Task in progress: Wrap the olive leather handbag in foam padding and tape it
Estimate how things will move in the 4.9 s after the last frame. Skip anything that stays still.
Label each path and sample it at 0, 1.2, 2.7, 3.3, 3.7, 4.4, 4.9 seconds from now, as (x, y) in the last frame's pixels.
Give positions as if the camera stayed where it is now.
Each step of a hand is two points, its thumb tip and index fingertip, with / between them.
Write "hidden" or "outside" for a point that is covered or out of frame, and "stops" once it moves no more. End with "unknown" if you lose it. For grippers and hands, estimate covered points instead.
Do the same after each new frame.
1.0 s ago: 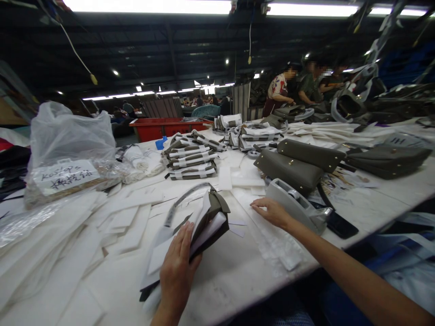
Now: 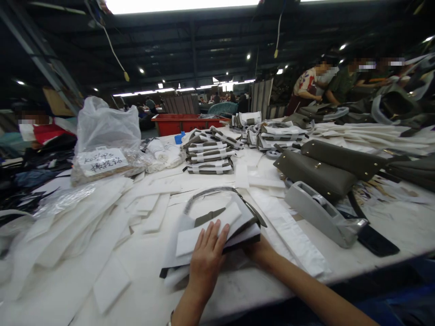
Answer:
olive leather handbag with foam padding: (212, 232) (213, 244) (215, 245) stops
thin translucent white wrapping strip: hidden (232, 200) (254, 266) (244, 231) (245, 230) (240, 231) (246, 237)
left hand: (218, 244)/(226, 225) (226, 263)/(237, 249) (230, 263)/(242, 248) (235, 273)/(241, 246) (241, 259)/(242, 244) (239, 262)/(244, 246) (242, 263)/(244, 246)

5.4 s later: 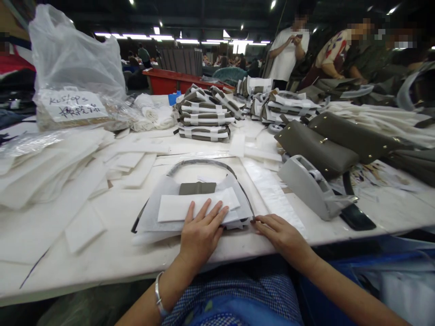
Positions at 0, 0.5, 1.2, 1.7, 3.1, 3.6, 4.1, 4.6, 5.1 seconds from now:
thin translucent white wrapping strip: (248, 237) (244, 252) (244, 272) (247, 288) (229, 207) (231, 202) stops
piece of clear tape: hidden hidden hidden hidden hidden hidden (326, 177) (365, 200) (353, 212)
right hand: (261, 231)/(251, 225) (260, 265)/(245, 266) (254, 264)/(234, 259) (259, 288)/(241, 282) (224, 194)/(226, 189) (304, 176)/(301, 172) (322, 173)/(328, 182) (381, 203)/(372, 206) (354, 217)/(351, 218)

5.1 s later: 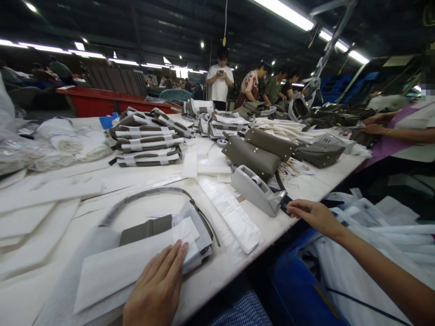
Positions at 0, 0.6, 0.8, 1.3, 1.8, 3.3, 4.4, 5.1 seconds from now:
olive leather handbag with foam padding: (139, 257) (137, 259) (140, 258) (141, 260) (141, 259) (142, 256) (143, 236) (128, 231)
thin translucent white wrapping strip: (186, 235) (185, 248) (183, 245) (179, 240) (179, 238) (177, 246) (171, 213) (156, 203)
piece of clear tape: (284, 205) (180, 240) (182, 239) (182, 236) hidden hidden hidden hidden
left hand: (176, 271)/(185, 245) (174, 268)/(184, 246) (173, 269)/(183, 247) (174, 271)/(183, 247) (173, 271)/(183, 247) (77, 322)/(108, 279) (108, 310)/(91, 284) (85, 303)/(62, 285)
right hand: (285, 209)/(285, 210) (185, 239)/(185, 240) (185, 237)/(183, 237) (177, 237)/(177, 222) (172, 206)/(173, 204) (183, 289)/(162, 290) (117, 305)/(125, 285) (220, 222)/(215, 213)

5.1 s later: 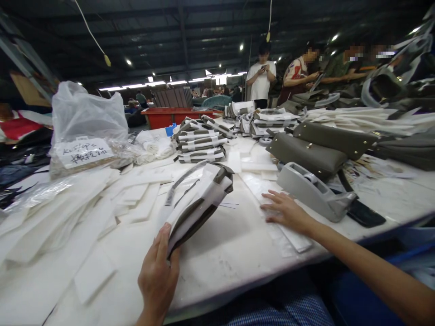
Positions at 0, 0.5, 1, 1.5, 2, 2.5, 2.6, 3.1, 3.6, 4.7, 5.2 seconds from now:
olive leather handbag with foam padding: (196, 205) (201, 204) (197, 198) (193, 196) (200, 214) (207, 226) (207, 226) (209, 228) (219, 220) (214, 225) (219, 220)
thin translucent white wrapping strip: (213, 187) (219, 190) (210, 185) (206, 182) (227, 201) (228, 205) (229, 206) (230, 211) (241, 207) hidden (241, 209)
thin translucent white wrapping strip: (282, 226) (284, 218) (250, 255) (216, 265) (198, 265) (195, 205) (195, 206) (173, 192) (208, 253) (225, 260) (225, 263)
left hand: (174, 244)/(166, 226) (177, 243)/(173, 225) (172, 238)/(164, 220) (168, 239)/(160, 221) (181, 247)/(194, 230) (204, 260)/(213, 244) (206, 259)/(215, 245) (205, 263)/(217, 246) (207, 265)/(211, 250) (204, 266)/(212, 247) (204, 269)/(213, 250)
right hand: (267, 216)/(261, 207) (268, 202)/(265, 203) (233, 236)/(232, 214) (202, 273)/(191, 241) (206, 236)/(195, 234) (188, 199)/(193, 198) (187, 199)/(192, 199) (168, 191)/(175, 190) (213, 255)/(201, 258) (195, 215)/(199, 219) (201, 229)/(188, 222)

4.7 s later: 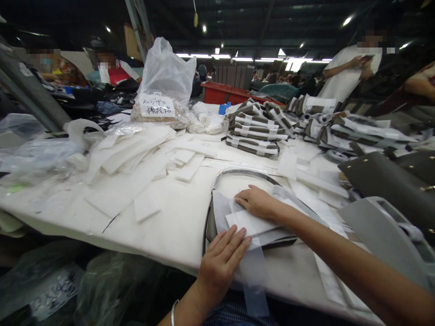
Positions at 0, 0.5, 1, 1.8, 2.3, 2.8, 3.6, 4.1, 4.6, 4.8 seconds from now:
olive leather handbag with foam padding: (258, 222) (267, 220) (268, 222) (266, 225) (268, 222) (270, 224) (266, 225) (263, 222) (261, 218) (261, 218)
thin translucent white wrapping strip: hidden (301, 224) (305, 226) (304, 220) (306, 230) (309, 232) (306, 231) (303, 225) (295, 218) (295, 218)
thin translucent white wrapping strip: (252, 258) (253, 261) (252, 267) (251, 266) (254, 276) (256, 284) (250, 307) (253, 248) (244, 232) (244, 233)
left hand: (237, 253)/(250, 242) (237, 256)/(251, 244) (236, 253)/(249, 243) (236, 251)/(250, 242) (235, 251)/(249, 242) (240, 252)/(252, 240) (239, 250)/(250, 239) (238, 251)/(248, 243) (234, 252)/(241, 234) (240, 255)/(249, 235)
right hand: (234, 201)/(235, 206) (238, 217)/(225, 204) (252, 232)/(241, 224) (235, 209)/(231, 213) (256, 274)/(257, 249) (262, 260)/(256, 250) outside (271, 247)/(255, 245) (240, 218)/(242, 221) (239, 216)/(243, 214)

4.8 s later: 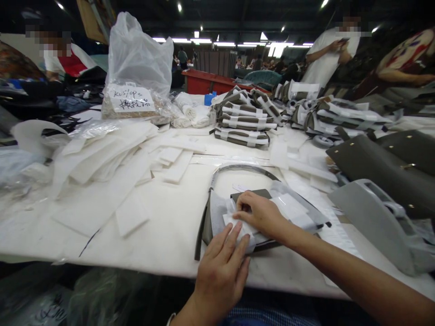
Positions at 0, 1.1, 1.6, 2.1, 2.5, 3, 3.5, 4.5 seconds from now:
thin translucent white wrapping strip: (295, 213) (309, 218) (308, 218) (308, 218) (305, 217) (293, 222) (287, 217) hidden
piece of clear tape: hidden hidden outside outside (324, 254) (236, 222) (235, 222) hidden
left hand: (241, 257)/(249, 236) (248, 256)/(255, 235) (249, 255)/(254, 232) (249, 256)/(253, 232) (243, 250)/(248, 233) (239, 249)/(244, 233) stops

